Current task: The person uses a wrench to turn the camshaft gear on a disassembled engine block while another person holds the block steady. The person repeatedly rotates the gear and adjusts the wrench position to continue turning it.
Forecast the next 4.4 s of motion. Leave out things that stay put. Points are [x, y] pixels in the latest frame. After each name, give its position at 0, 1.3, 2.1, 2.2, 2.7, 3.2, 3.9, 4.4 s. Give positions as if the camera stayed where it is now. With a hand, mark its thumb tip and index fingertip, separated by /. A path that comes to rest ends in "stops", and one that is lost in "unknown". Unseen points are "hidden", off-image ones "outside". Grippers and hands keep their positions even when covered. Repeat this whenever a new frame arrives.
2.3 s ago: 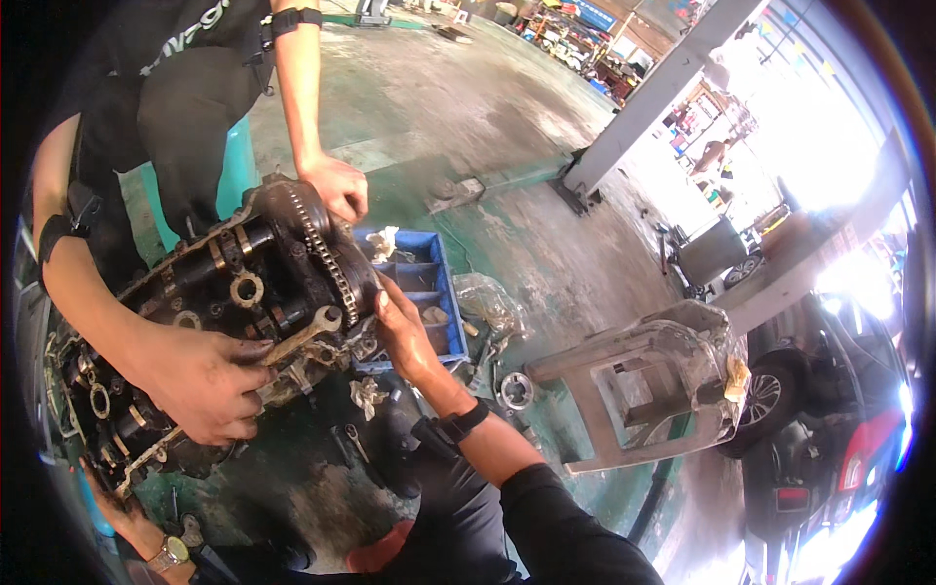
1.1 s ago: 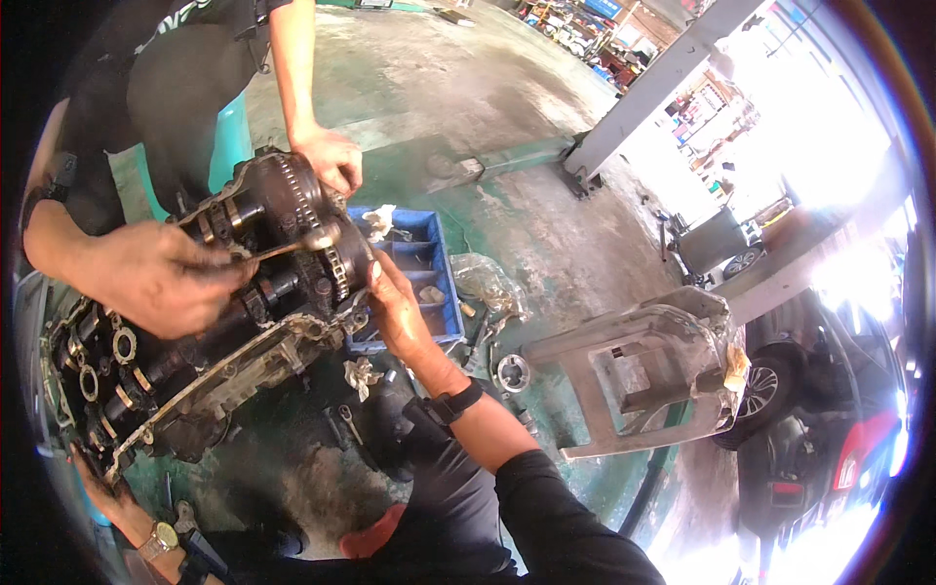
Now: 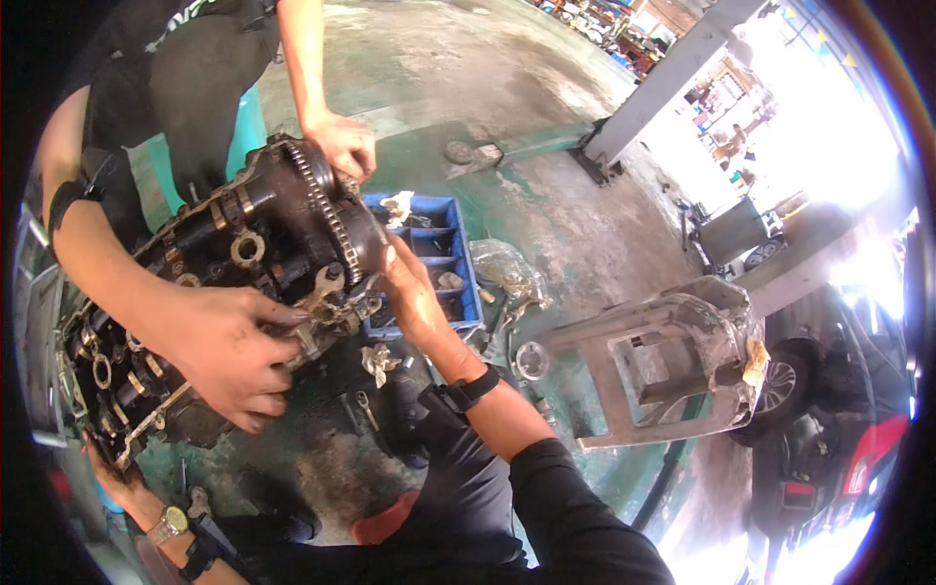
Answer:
metal combination wrench: [297, 313] [270, 230] [268, 310] [269, 311] [275, 327] [284, 320] [324, 342] [353, 344]
right hand: [389, 252]/[379, 232] [387, 248]/[375, 229] [388, 249]/[373, 229] [388, 249]/[372, 229] [388, 250]/[374, 230] [393, 247]/[378, 236] [408, 247]/[384, 229] [405, 249]/[383, 232]

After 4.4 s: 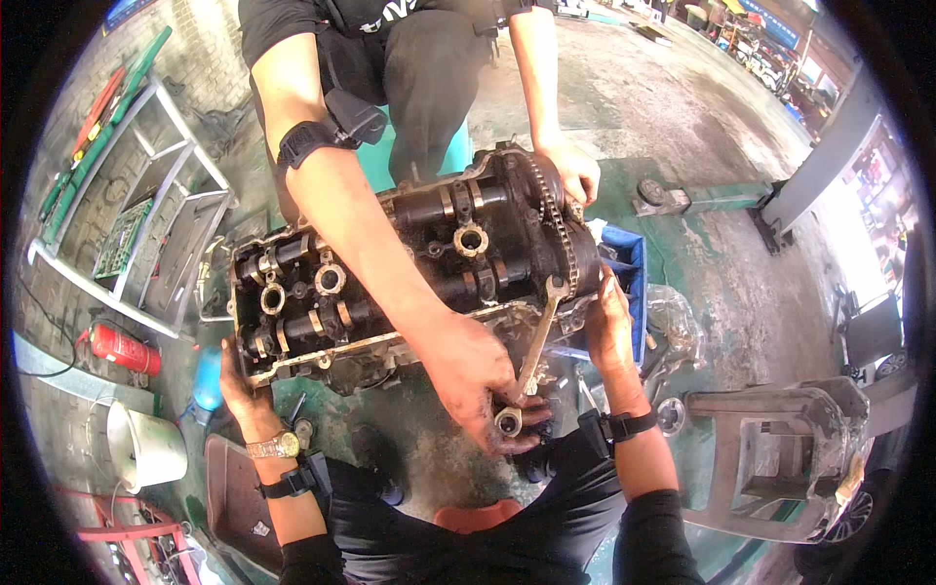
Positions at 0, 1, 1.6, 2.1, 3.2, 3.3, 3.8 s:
metal combination wrench: [535, 351] [527, 245] [494, 292] [493, 310] [500, 301] [492, 294] [531, 210]

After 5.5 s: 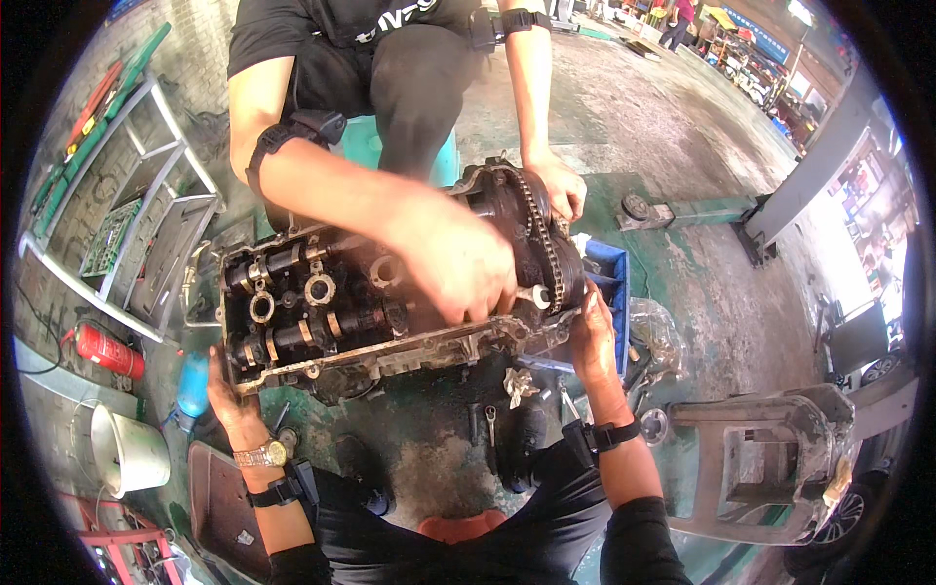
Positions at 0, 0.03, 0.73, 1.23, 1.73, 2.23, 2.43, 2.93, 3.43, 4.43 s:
metal combination wrench: [490, 290] [494, 278] [471, 317] [483, 338] [495, 353] [488, 344] [481, 321] [515, 257] [505, 207] [485, 311]

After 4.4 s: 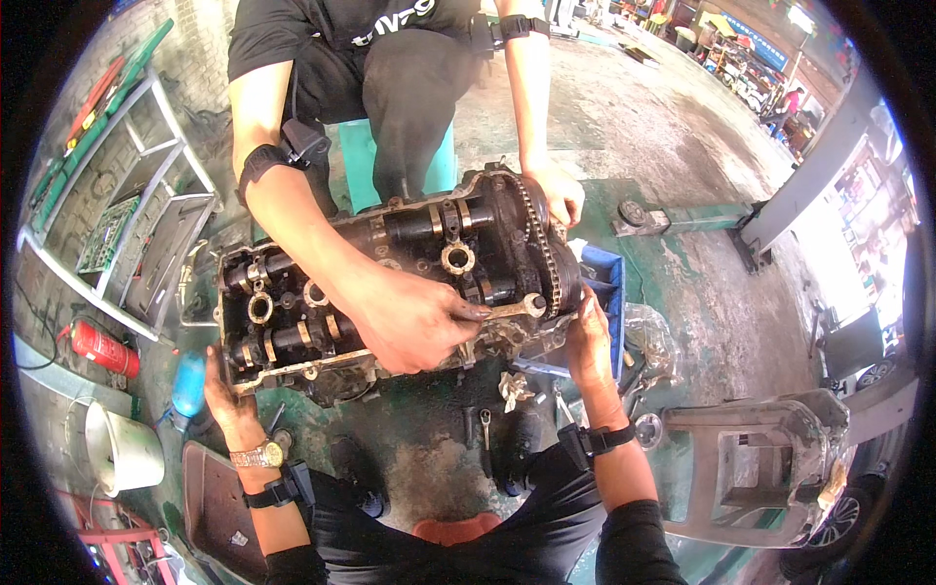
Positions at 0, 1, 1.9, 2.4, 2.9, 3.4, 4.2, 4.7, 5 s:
metal combination wrench: [483, 314] [497, 273] [523, 253] [520, 251] [454, 251] [346, 138] [329, 81] [375, 114] [371, 146]
right hand: [591, 300]/[572, 277] [593, 300]/[571, 276] [594, 298]/[571, 278] [593, 298]/[571, 277] [596, 299]/[572, 276] [599, 299]/[576, 277] [611, 295]/[585, 274] [628, 285]/[593, 273] [662, 298]/[622, 274]

